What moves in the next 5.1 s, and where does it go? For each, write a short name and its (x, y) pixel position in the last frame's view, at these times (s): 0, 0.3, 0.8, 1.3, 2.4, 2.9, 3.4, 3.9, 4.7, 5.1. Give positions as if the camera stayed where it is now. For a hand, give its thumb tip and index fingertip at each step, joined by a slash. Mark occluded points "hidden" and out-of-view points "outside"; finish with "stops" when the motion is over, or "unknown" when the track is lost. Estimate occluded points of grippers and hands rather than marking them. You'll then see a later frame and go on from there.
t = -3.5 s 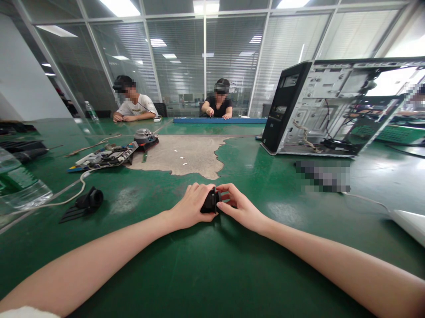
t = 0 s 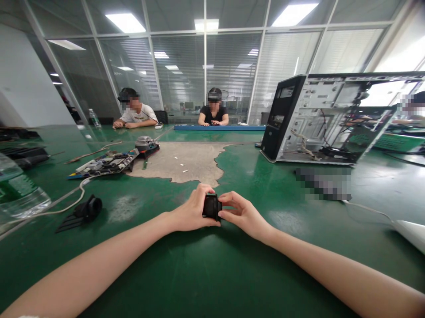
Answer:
left hand: (218, 225)/(215, 194) (212, 223)/(219, 194) (211, 218)/(222, 195) (221, 234)/(222, 198) (218, 222)/(219, 196) stops

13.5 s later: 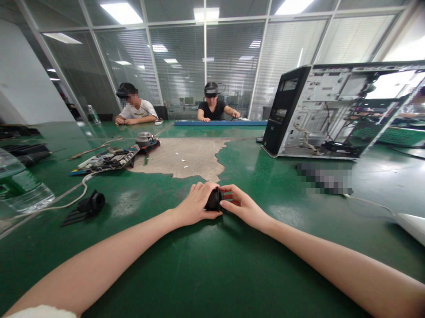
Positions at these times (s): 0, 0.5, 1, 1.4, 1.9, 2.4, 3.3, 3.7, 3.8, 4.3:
left hand: (221, 214)/(220, 190) (221, 214)/(220, 190) (221, 214)/(220, 190) (221, 214)/(220, 190) (221, 214)/(220, 190) (220, 214)/(220, 190) (220, 214)/(220, 190) (220, 214)/(219, 190) (220, 214)/(220, 190) (217, 206)/(213, 187)

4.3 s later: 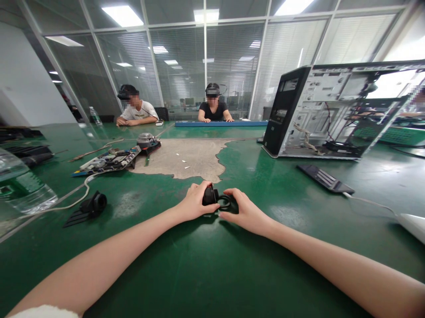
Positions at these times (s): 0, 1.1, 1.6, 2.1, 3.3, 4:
black plastic slotted mount with screw ring: (211, 197) hidden (84, 246) (120, 234) (227, 197) (225, 196)

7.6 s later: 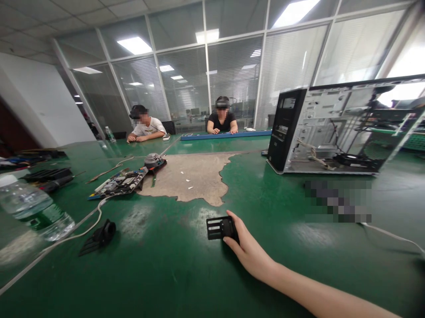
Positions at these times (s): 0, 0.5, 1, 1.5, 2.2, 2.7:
black plastic slotted mount with screw ring: (224, 228) (224, 230) (215, 231) (219, 231) (219, 237) (220, 238)
right hand: (229, 237)/(228, 212) (228, 239)/(228, 214) (219, 240)/(219, 215) (221, 231)/(220, 220) (225, 238)/(226, 230) (224, 246)/(227, 234)

